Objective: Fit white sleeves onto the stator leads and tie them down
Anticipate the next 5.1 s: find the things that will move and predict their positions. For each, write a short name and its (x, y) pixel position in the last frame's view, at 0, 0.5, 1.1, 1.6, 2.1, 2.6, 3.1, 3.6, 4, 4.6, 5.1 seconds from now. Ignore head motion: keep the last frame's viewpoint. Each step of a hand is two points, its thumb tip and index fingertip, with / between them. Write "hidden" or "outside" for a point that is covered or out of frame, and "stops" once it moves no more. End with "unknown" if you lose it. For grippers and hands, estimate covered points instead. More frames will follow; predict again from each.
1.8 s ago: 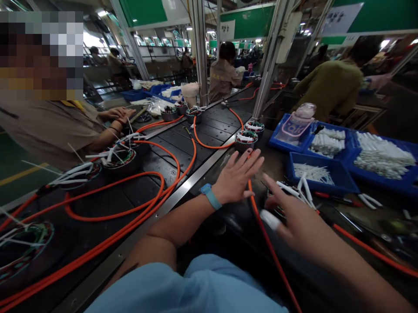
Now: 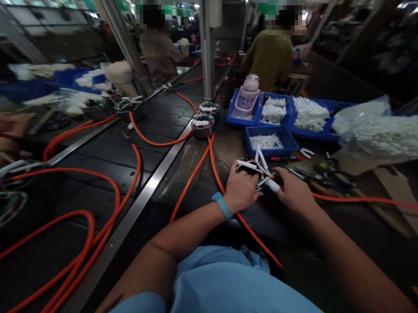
white zip tie: hidden hidden hidden hidden (286, 209) (273, 206) (279, 201) (274, 205) (271, 189) (263, 193) (264, 186)
left hand: (262, 194)/(260, 176) (265, 193)/(265, 182) (264, 189)/(265, 180) (264, 188)/(265, 180) (257, 189)/(253, 167) (256, 194)/(259, 177) (262, 195)/(254, 186) (261, 194)/(252, 187) (265, 185)/(269, 183) (267, 185)/(271, 188) (264, 179)/(267, 181)
right hand: (273, 182)/(273, 171) (272, 190)/(273, 191) (296, 172)/(294, 170) (371, 135)/(375, 137) (312, 243)/(308, 244) (297, 241)/(296, 238) (299, 238)/(300, 234) (301, 242)/(299, 237) (269, 193)/(268, 192) (269, 193)/(275, 190) (270, 193)/(275, 191)

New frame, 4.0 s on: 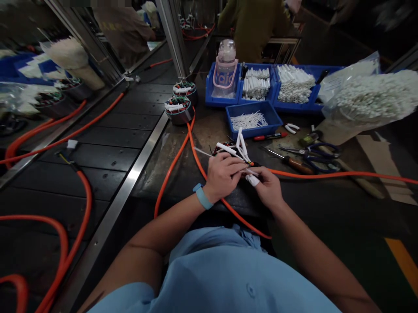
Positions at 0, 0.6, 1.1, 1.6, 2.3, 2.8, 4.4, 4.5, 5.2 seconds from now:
stator with orange cable: (231, 162) (231, 163) (231, 161) (232, 162) (231, 160) (231, 161) (229, 160) (228, 159) (220, 160)
white zip tie: (249, 172) (241, 177) (241, 169) (241, 169) (246, 168) (249, 167) hidden hidden hidden
left hand: (243, 168)/(247, 166) (244, 168)/(248, 171) (240, 162)/(245, 164) (237, 162)/(243, 164) (249, 176)/(252, 175) (244, 176)/(238, 168) (234, 179)/(229, 169) (241, 177)/(233, 166) (227, 164)/(228, 133)
right hand: (248, 176)/(246, 175) (246, 177)/(253, 172) (247, 177)/(253, 173) (247, 177)/(253, 174) (246, 180)/(250, 177) (252, 168)/(249, 175) unknown

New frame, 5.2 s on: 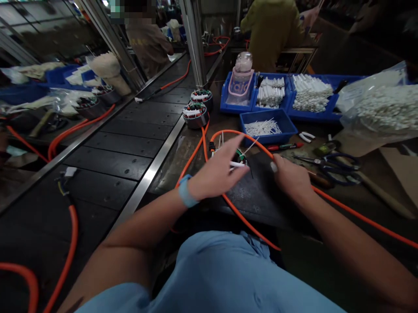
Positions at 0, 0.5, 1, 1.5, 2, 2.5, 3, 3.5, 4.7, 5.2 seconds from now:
left hand: (242, 166)/(244, 137) (227, 170)/(228, 165) (229, 177)/(235, 159) (223, 173)/(235, 154) (227, 178)/(236, 162) (231, 168)/(234, 159) (232, 183)/(227, 168) (229, 181)/(229, 161) (226, 172)/(230, 163) (231, 178)/(232, 164)
right hand: (277, 165)/(275, 156) (270, 170)/(268, 164) (241, 172)/(240, 173) (228, 183)/(220, 174) (236, 170)/(233, 168) (240, 168)/(232, 166) (237, 170)/(229, 168) (239, 167)/(232, 166) (234, 179)/(242, 163) (245, 170)/(235, 163)

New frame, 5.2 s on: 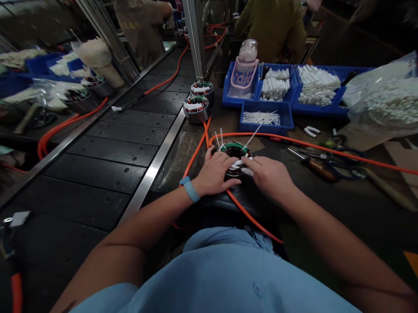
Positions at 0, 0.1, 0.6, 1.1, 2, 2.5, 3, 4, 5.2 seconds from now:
white insulating sleeve: hidden hidden hidden hidden (257, 163) (249, 169) (243, 169) (239, 168) (243, 173)
left hand: (239, 176)/(240, 162) (239, 175)/(238, 164) (241, 170)/(242, 162) (245, 169)/(245, 159) (249, 177)/(244, 160) (248, 177)/(244, 159) (249, 177)/(245, 160) (240, 176)/(239, 167) (248, 177)/(246, 169)
right hand: (253, 167)/(242, 160) (249, 162)/(241, 161) (301, 109)/(299, 105) (319, 67)/(319, 65) (267, 162)/(264, 160) (261, 176)/(252, 172) (254, 176)/(243, 172) (256, 165)/(250, 171) (263, 165)/(254, 165)

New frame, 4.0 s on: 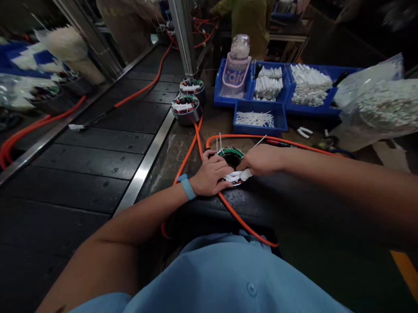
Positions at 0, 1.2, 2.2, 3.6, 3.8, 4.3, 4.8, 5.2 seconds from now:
left hand: (235, 185)/(233, 175) (244, 186)/(241, 177) (241, 188)/(239, 178) (242, 183)/(246, 169) stops
right hand: (251, 173)/(245, 178) (259, 172)/(249, 172) (253, 173)/(247, 176) (248, 188)/(242, 177) (265, 174)/(257, 167) (364, 116)/(371, 108) unknown

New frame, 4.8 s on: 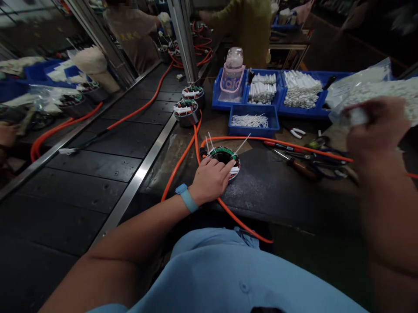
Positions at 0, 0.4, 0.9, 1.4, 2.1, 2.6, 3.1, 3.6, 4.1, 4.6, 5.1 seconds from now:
white zip tie: hidden (243, 195) (241, 194) (230, 169) (235, 171) (236, 170) hidden hidden hidden hidden hidden
left hand: (231, 175)/(235, 162) (231, 175)/(234, 163) (231, 175)/(235, 163) (229, 174)/(233, 158) (228, 175)/(237, 171) (228, 175)/(236, 170) (229, 175)/(232, 169) (230, 183)/(226, 168) (229, 179)/(225, 172) (239, 179)/(239, 168) (233, 179)/(235, 162)

